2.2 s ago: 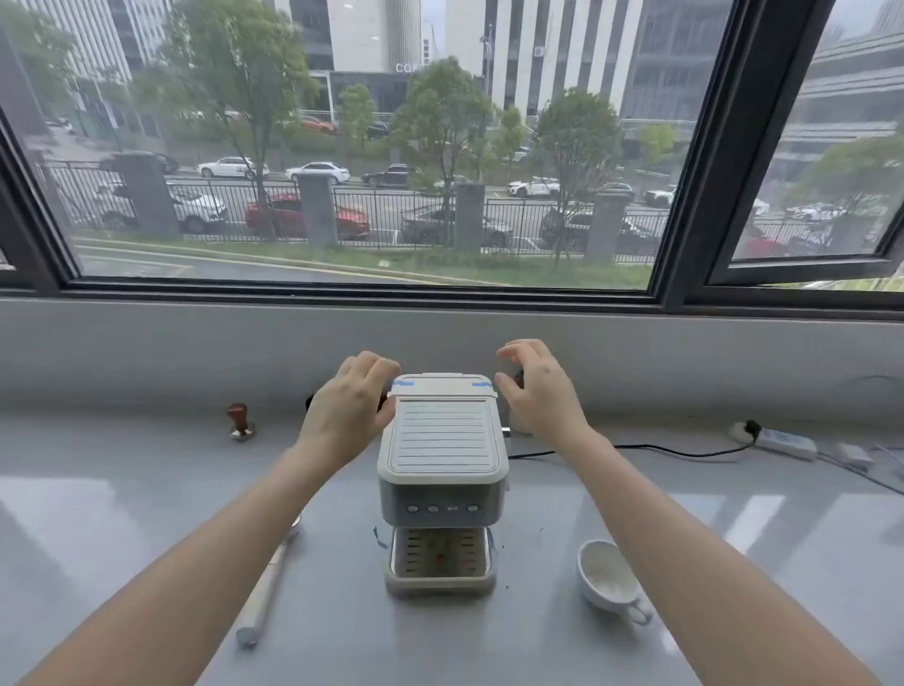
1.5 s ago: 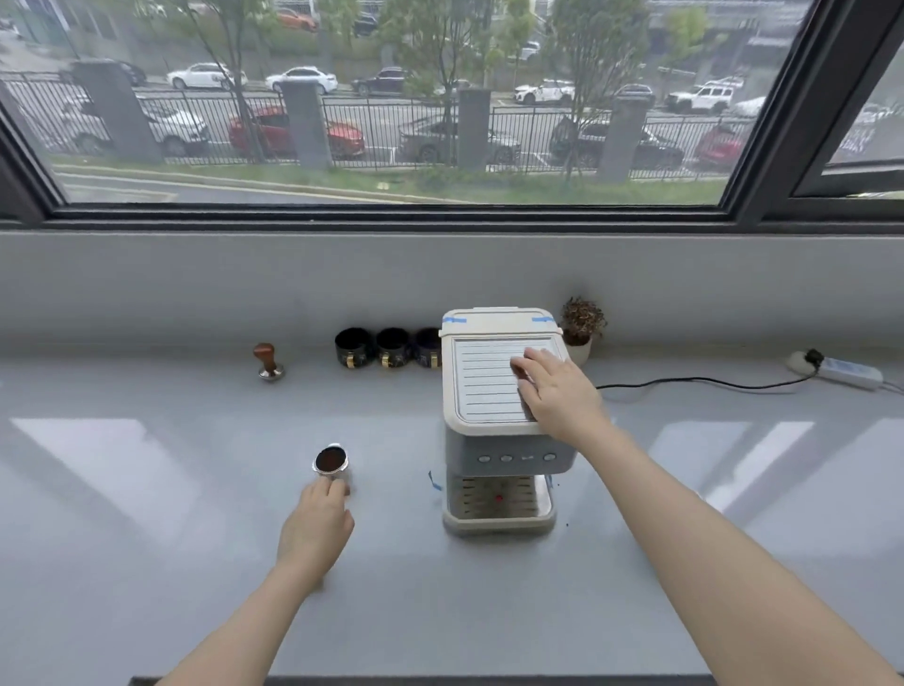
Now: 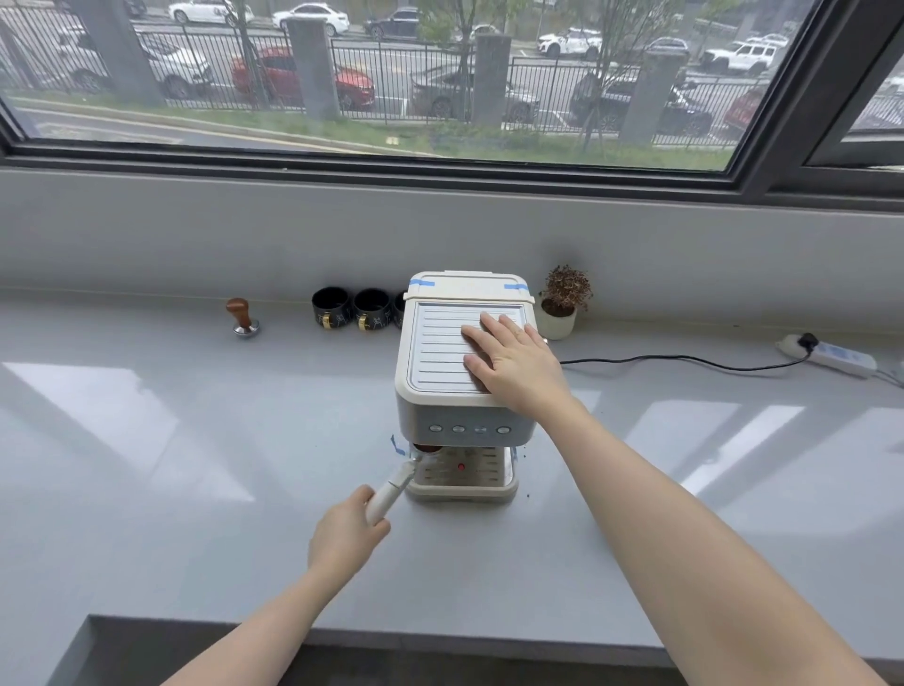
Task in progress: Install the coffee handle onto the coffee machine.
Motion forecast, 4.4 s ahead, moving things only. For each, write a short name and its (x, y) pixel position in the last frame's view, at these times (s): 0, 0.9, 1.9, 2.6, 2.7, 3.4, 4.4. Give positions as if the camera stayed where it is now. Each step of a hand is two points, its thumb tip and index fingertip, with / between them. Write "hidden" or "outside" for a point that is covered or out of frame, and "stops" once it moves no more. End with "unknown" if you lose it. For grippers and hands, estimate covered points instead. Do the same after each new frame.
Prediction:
portafilter with cream handle: (397, 484) (403, 462) (407, 455) (396, 449) (400, 454) (437, 468) (452, 468)
left hand: (375, 523)/(370, 516) (400, 479)/(403, 471) (409, 469)/(415, 452) (396, 466)/(404, 454) (401, 471)/(407, 460) (433, 500)/(433, 491) (469, 489)/(461, 494)

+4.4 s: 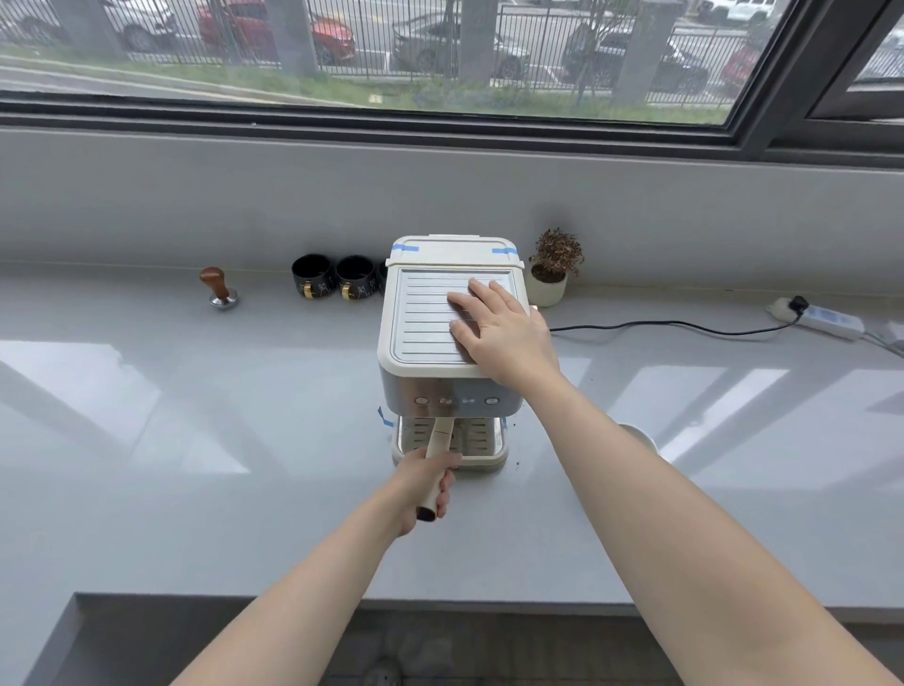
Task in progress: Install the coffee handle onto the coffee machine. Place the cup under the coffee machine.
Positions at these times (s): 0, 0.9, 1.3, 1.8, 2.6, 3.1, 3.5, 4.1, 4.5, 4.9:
portafilter with cream handle: (439, 440) (441, 438) (451, 442) (450, 438) (453, 439) (451, 438) (452, 441) (457, 446) stops
white cup: (638, 438) (638, 438) (638, 438) (638, 438) (638, 438) (638, 438) (638, 438) (638, 438) (637, 458) (635, 458)
left hand: (457, 460)/(449, 465) (456, 460)/(449, 466) (466, 463)/(463, 474) (468, 457)/(465, 465) (473, 460)/(463, 471) (463, 456)/(465, 472) (461, 460)/(465, 471) (465, 477)/(465, 478) (468, 479)/(466, 479) (464, 497)/(463, 489)
right hand: (458, 319)/(452, 295) (458, 320)/(453, 296) (459, 323)/(454, 296) (481, 310)/(498, 285) (495, 316)/(505, 290) (494, 316)/(503, 292) (511, 334)/(500, 312) (645, 451)/(640, 435) (648, 475)/(646, 499) (645, 478)/(642, 500)

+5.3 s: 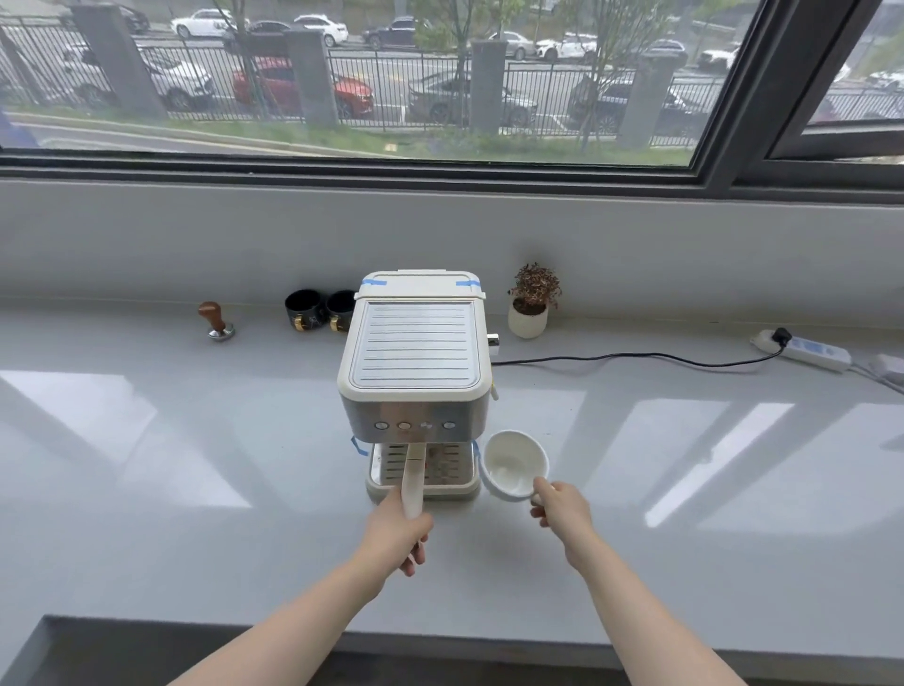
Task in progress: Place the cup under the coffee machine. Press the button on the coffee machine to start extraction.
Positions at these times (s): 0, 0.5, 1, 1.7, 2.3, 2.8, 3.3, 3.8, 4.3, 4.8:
white cup: (514, 464) (444, 467) (427, 461) (402, 463) (425, 458) (409, 460) stops
left hand: (420, 524)/(422, 512) (420, 523)/(423, 505) (423, 518)/(424, 501) (424, 515)/(423, 502) (426, 517)/(417, 513) (386, 445)/(332, 374) stops
right hand: (537, 486)/(536, 503) (471, 471)/(473, 487) (454, 464)/(451, 479) (437, 450)/(440, 464) (449, 445)/(456, 459) (446, 432)/(464, 383) (418, 426)/(482, 355) (414, 423)/(477, 360) (429, 437)/(476, 365) (478, 429)/(477, 366)

